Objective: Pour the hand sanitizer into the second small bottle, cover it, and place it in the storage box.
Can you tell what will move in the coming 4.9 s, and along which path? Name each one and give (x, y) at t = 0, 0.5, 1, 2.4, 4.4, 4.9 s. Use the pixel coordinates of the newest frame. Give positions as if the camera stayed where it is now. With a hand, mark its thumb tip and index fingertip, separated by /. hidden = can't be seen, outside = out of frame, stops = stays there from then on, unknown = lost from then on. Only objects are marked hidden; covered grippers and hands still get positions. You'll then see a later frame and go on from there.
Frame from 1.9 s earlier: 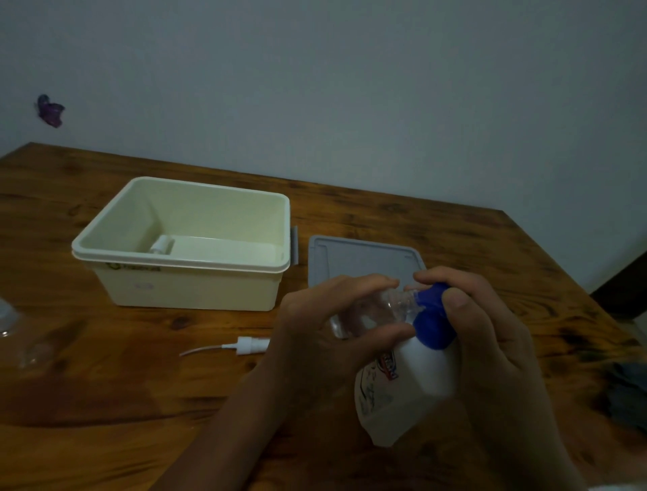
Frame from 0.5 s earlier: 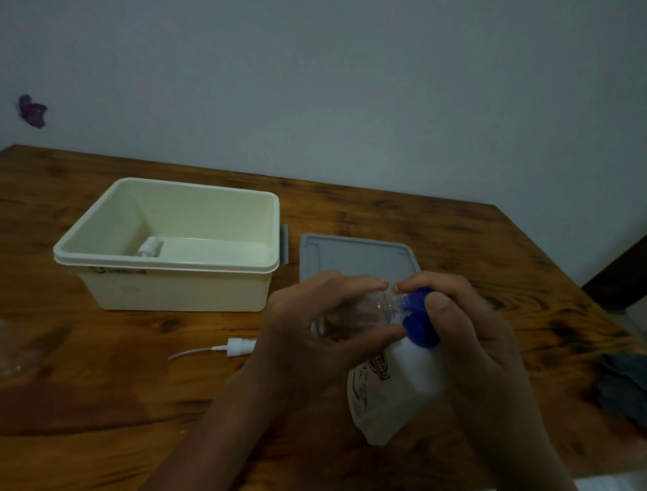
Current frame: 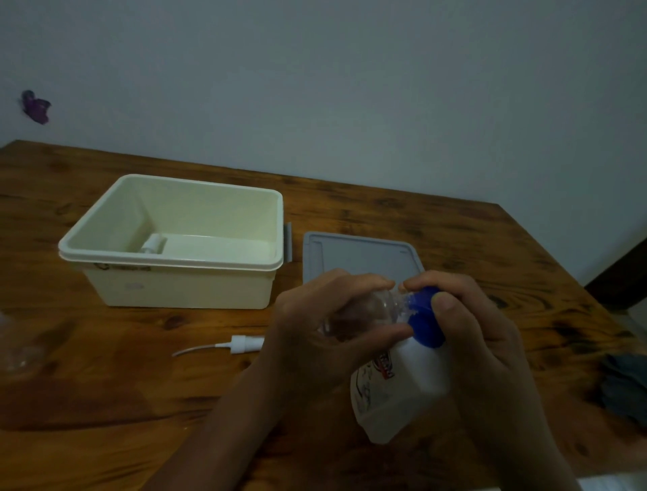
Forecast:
left hand: (404, 322)/(388, 275) (389, 322)/(371, 285) stops
right hand: (442, 297)/(404, 287) (443, 297)/(405, 284) (446, 293)/(408, 277) (452, 292)/(408, 271) unknown

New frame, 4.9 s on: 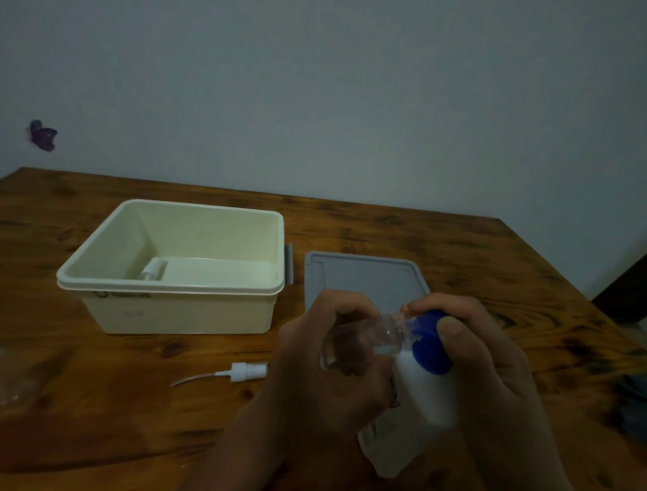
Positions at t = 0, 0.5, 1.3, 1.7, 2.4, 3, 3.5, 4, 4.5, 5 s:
small clear bottle: hidden hidden (360, 342) (361, 343) (374, 346) (377, 350) (374, 350) (197, 365) (122, 400) (124, 401)
white spray cap with tube: (246, 372) (246, 372) (246, 372) (246, 372) (246, 372) (246, 372) (246, 372) (246, 372) (237, 376) (206, 354)
white sanitizer bottle with blue pump: hidden hidden (413, 406) (413, 405) (414, 405) (413, 404) (413, 408) (411, 387) stops

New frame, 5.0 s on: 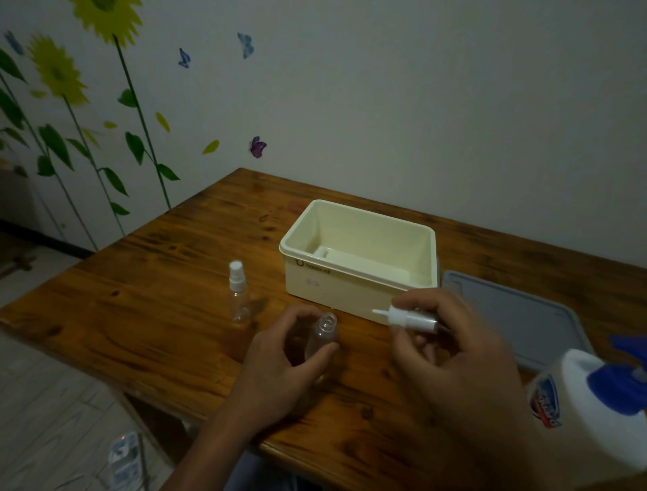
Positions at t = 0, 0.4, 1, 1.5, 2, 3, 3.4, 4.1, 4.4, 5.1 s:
small clear bottle: (321, 339) (324, 347) (326, 363) (324, 359) (325, 362) (329, 365) (326, 368) (333, 342) (348, 250) (331, 262)
white spray cap with tube: (409, 319) (381, 333) (368, 348) (364, 345) (363, 350) (364, 357) (364, 359) (357, 311) (373, 225) (342, 244)
left hand: (336, 348)/(331, 319) (341, 360)/(341, 321) (348, 379)/(351, 334) (346, 374)/(347, 328) (348, 378)/(350, 331) (350, 380)/(355, 336) (345, 378)/(357, 340) (356, 353)/(352, 309) (356, 276)/(370, 230) (317, 230)/(327, 225)
right hand: (390, 332)/(386, 313) (370, 345)/(357, 324) (353, 362)/(356, 352) (361, 361)/(356, 340) (357, 360)/(357, 352) (357, 377)/(350, 358) (335, 371)/(349, 363) (342, 330)/(342, 321) (357, 239)/(356, 236) (329, 250)/(340, 262)

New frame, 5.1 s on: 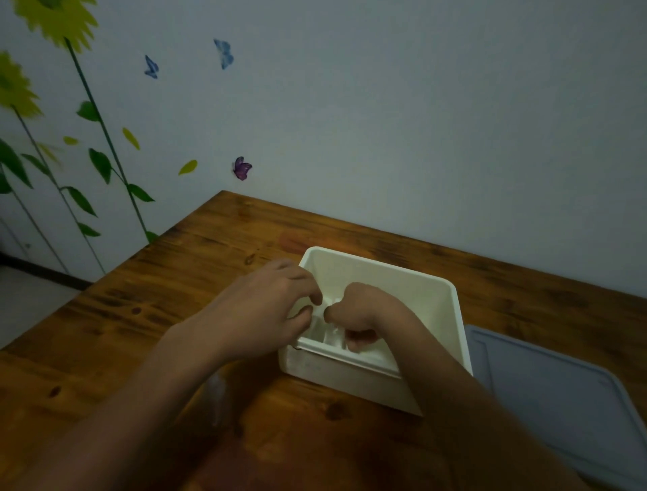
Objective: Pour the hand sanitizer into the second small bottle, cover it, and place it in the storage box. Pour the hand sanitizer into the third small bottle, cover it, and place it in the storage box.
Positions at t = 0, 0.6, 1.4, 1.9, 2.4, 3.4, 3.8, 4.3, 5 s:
white spray cap with tube: (350, 323) (327, 313) stops
small clear bottle: (216, 401) (216, 401) (262, 443) outside (377, 489) (325, 427) (338, 418) (415, 443) outside
white spray cap with tube: (213, 376) (213, 376) (305, 442) outside outside outside outside outside outside
left hand: (318, 305)/(330, 294) (300, 290)/(310, 271) (296, 481)/(306, 435) outside outside (362, 480)/(349, 445) (365, 484)/(357, 428) outside/(449, 472) outside
right hand: (330, 312)/(344, 327) (338, 278)/(346, 296) (329, 465)/(333, 439) outside outside outside outside/(401, 480) outside outside

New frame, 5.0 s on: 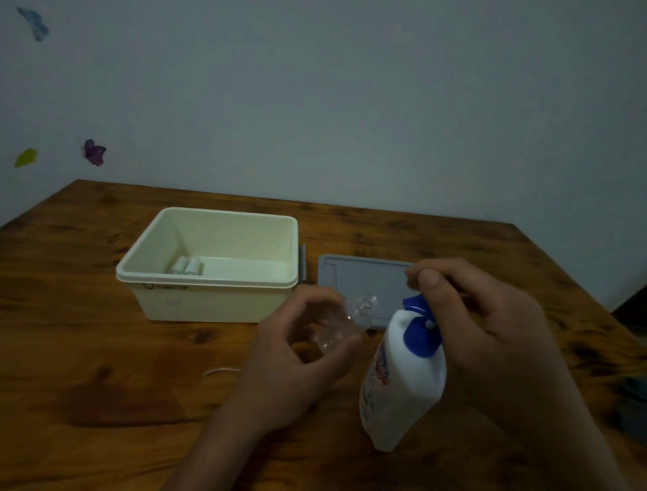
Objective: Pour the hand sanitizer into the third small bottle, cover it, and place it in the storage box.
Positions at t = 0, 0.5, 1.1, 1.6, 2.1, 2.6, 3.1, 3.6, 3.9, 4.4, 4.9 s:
small clear bottle: (346, 324) (364, 330) (361, 328) (358, 327) (364, 328) (364, 329) (363, 334) (360, 335) (360, 328) stops
left hand: (364, 340)/(352, 306) (385, 346)/(381, 305) (383, 340)/(391, 302) (382, 339)/(389, 299) (384, 343)/(389, 297) (385, 345)/(391, 297) (384, 347)/(390, 300) (382, 349)/(385, 302) (382, 340)/(385, 294) (384, 341)/(387, 296) (381, 342)/(378, 304)
right hand: (430, 281)/(404, 277) (428, 289)/(404, 286) (432, 298)/(400, 290) (432, 294)/(403, 284) (431, 296)/(398, 289) (433, 297)/(398, 295) (431, 303)/(397, 298) (426, 301)/(394, 305) (437, 298)/(396, 290) stops

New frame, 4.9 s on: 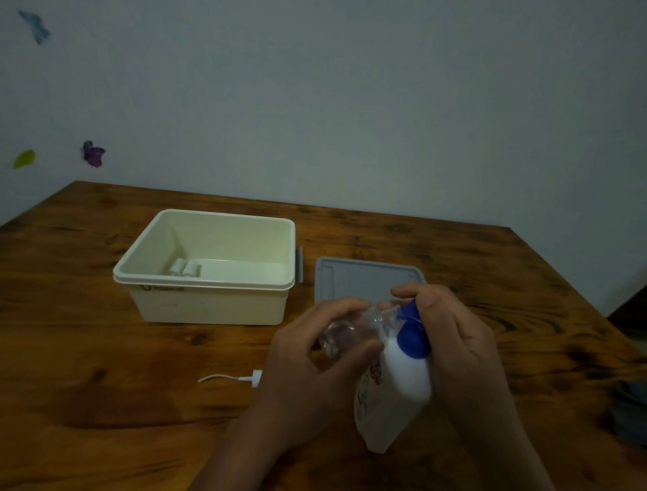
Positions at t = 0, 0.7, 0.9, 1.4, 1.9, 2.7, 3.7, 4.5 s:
right hand: (429, 303)/(392, 298) (421, 303)/(392, 302) (421, 303)/(391, 306) (425, 310)/(388, 305) (422, 308)/(391, 308) (431, 306)/(396, 301) (429, 308)/(396, 305) (421, 316)/(391, 315)

